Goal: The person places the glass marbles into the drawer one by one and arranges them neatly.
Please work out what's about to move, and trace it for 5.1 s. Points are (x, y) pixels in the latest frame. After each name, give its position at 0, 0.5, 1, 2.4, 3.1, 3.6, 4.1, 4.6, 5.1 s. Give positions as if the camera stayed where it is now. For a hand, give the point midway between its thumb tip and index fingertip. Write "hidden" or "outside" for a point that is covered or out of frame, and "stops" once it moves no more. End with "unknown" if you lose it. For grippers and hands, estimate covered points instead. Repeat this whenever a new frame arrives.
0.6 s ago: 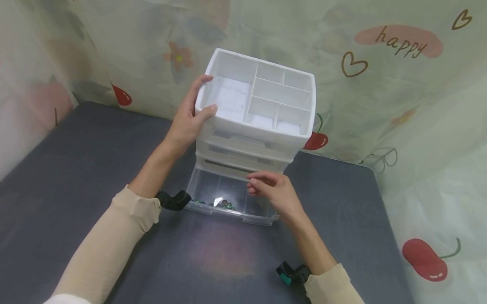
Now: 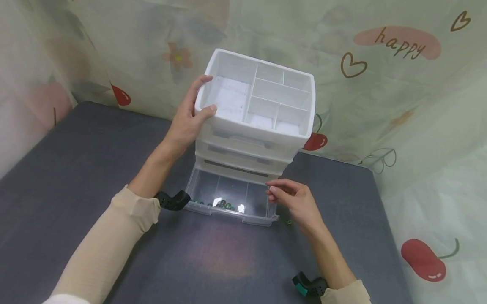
green glass marble: (289, 221) (289, 221) (289, 221) (289, 221) (291, 222) (291, 218) (288, 211) (285, 203) (279, 195)
right hand: (268, 187) (282, 196) (291, 203) (291, 216) (289, 217) (290, 214) (288, 207) (284, 201) (278, 195)

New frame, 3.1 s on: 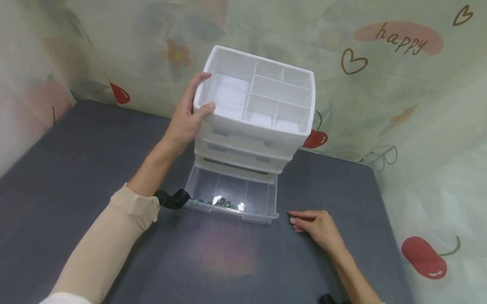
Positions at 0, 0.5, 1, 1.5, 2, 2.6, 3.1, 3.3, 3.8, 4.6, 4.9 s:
green glass marble: (291, 220) (291, 216) (288, 209) (285, 201) (279, 193) (263, 184) (249, 180) (243, 180) (228, 182) (222, 189) (221, 199)
right hand: (289, 215) (290, 212) (288, 205) (284, 199) (278, 193) (262, 184) (249, 180) (244, 179) (230, 180) (225, 187) (226, 186)

